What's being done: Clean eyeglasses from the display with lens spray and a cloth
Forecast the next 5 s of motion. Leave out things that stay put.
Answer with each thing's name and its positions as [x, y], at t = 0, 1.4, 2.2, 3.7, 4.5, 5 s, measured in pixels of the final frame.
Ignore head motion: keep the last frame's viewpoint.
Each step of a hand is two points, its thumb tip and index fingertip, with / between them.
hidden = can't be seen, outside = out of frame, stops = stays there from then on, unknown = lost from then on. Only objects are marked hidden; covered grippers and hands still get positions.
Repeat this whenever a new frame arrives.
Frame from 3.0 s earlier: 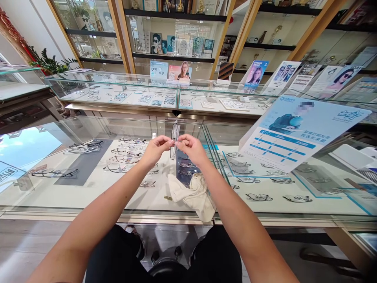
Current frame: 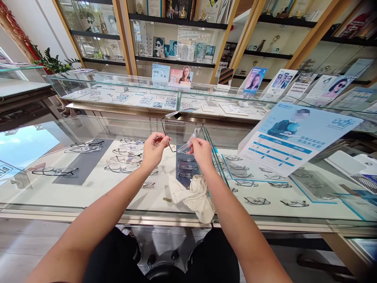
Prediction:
left hand: [170, 136]/[165, 139] [177, 142]/[175, 142] [175, 142]/[173, 143] [177, 145]/[173, 144] [178, 148]/[176, 146] [176, 142]/[173, 140]
right hand: [190, 138]/[190, 148] [173, 148]/[172, 145] [175, 148]/[173, 146] [175, 147]/[174, 148] [176, 148]/[176, 149] [179, 144]/[177, 146]

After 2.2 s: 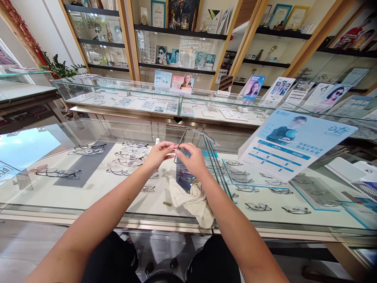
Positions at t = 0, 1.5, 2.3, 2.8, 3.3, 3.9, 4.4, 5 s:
thin-framed eyeglasses: [179, 146] [179, 147] [180, 148] [183, 145] [186, 142] [186, 142] [183, 147] [178, 146]
small white spray bottle: [157, 142] [157, 142] [157, 142] [157, 142] [157, 142] [159, 147] [158, 147] [165, 150]
left hand: [176, 146]/[174, 147] [178, 149]/[174, 148] [179, 152]/[177, 150] [177, 146]/[174, 144] [154, 132]/[153, 132] [165, 151]/[162, 145] [150, 126]/[158, 149] [167, 135]/[167, 152]
right hand: [176, 151]/[174, 150] [176, 150]/[175, 151] [177, 151]/[176, 153] [180, 148]/[178, 150] [182, 145]/[180, 148] [183, 145]/[181, 148] [181, 146]/[177, 151] [175, 152]/[173, 158]

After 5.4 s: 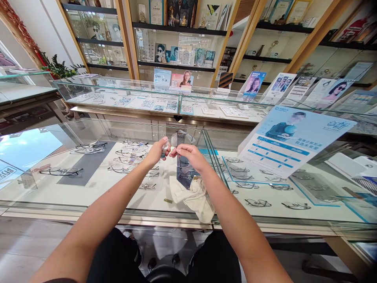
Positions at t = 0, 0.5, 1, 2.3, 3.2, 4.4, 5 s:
thin-framed eyeglasses: [177, 143] [184, 141] [186, 140] [194, 137] [185, 140] [187, 141] [184, 138]
cream cleaning cloth: [193, 197] [193, 197] [193, 197] [193, 188] [182, 169] stops
left hand: [168, 136]/[168, 150] [174, 142]/[172, 154] [166, 148]/[167, 144] [186, 165]/[181, 167] [182, 148]/[180, 149] [180, 143]/[177, 146] [183, 149]/[176, 147]
right hand: [175, 149]/[173, 155] [184, 140]/[180, 144] [188, 138]/[183, 142] [195, 135]/[192, 138] [185, 141]/[184, 148] [187, 142]/[185, 148] [184, 141]/[179, 144]

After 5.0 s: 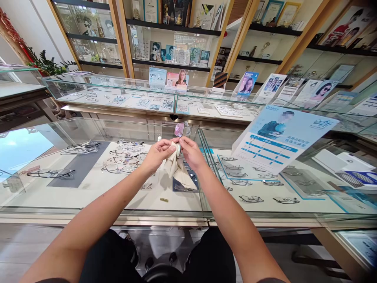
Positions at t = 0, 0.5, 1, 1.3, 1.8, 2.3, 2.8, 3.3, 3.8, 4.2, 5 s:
thin-framed eyeglasses: [179, 137] [179, 136] [178, 138] [178, 138] [168, 133] [171, 132] [172, 132] [175, 134] stops
cream cleaning cloth: [176, 166] [176, 166] [174, 165] [168, 162] [168, 154] [168, 154] [167, 153] [170, 153] [169, 153] [167, 153] [166, 154]
left hand: [178, 148]/[171, 146] [179, 148]/[179, 155] [180, 153]/[179, 150] [178, 147]/[175, 152] [173, 142]/[172, 146] [176, 145]/[173, 148] [175, 144]/[173, 147] [176, 148]/[172, 151] [177, 149]/[173, 152] [178, 148]/[170, 152] [172, 143]/[169, 153]
right hand: [179, 140]/[175, 143] [179, 140]/[176, 143] [176, 143]/[172, 146] [175, 144]/[168, 147] [177, 141]/[175, 143] [176, 143]/[176, 146] [176, 145]/[174, 148] [175, 147]/[177, 153] unknown

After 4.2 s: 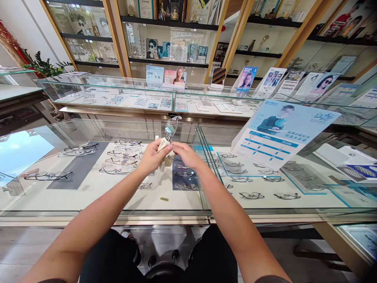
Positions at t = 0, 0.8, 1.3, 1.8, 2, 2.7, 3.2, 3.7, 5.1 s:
thin-framed eyeglasses: [171, 134] [172, 135] [177, 138] [180, 143] [181, 143] [176, 136] [176, 140] [171, 146] [170, 157]
cream cleaning cloth: [164, 153] [163, 153] [166, 156] [168, 159] [168, 160] [171, 157] [168, 153] [167, 152] [165, 162]
left hand: [175, 147]/[168, 151] [169, 142]/[166, 153] [174, 148]/[167, 156] [174, 150]/[169, 158] [174, 151]/[170, 158] [172, 143]/[171, 153] [164, 136]/[173, 141] [169, 141]/[170, 144] [166, 139]/[168, 149]
right hand: [170, 147]/[174, 153] [170, 150]/[173, 157] [174, 155]/[179, 157] [174, 157]/[184, 160] [174, 158]/[184, 160] [175, 140]/[174, 142] [176, 145]/[179, 149] [169, 153]/[172, 156] [171, 151]/[170, 150]

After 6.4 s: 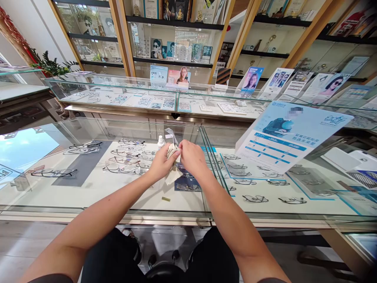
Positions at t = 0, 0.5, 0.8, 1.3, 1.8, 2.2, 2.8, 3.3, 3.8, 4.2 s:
thin-framed eyeglasses: [173, 143] [171, 142] [172, 143] [171, 141] [174, 143] [171, 141] [171, 141] [180, 137] [196, 131] [198, 131]
cream cleaning cloth: [172, 161] [171, 161] [172, 161] [171, 158] [172, 158] [172, 154] [167, 145] [166, 151] [173, 165] [181, 180]
left hand: [181, 151]/[174, 155] [177, 148]/[171, 154] [175, 146]/[172, 154] [176, 148]/[173, 150] [179, 148]/[176, 152] [176, 143]/[175, 145] [175, 144]/[174, 139] [165, 132]/[171, 139] [178, 147]/[180, 156] [178, 154]/[182, 154]
right hand: [181, 149]/[179, 149] [180, 150]/[178, 148] [180, 148]/[179, 147] [181, 147]/[179, 147] [183, 150]/[182, 147] [186, 142]/[186, 143] [170, 150]/[172, 153] [182, 141]/[182, 145] [199, 130]/[198, 134] [201, 131]/[200, 135]

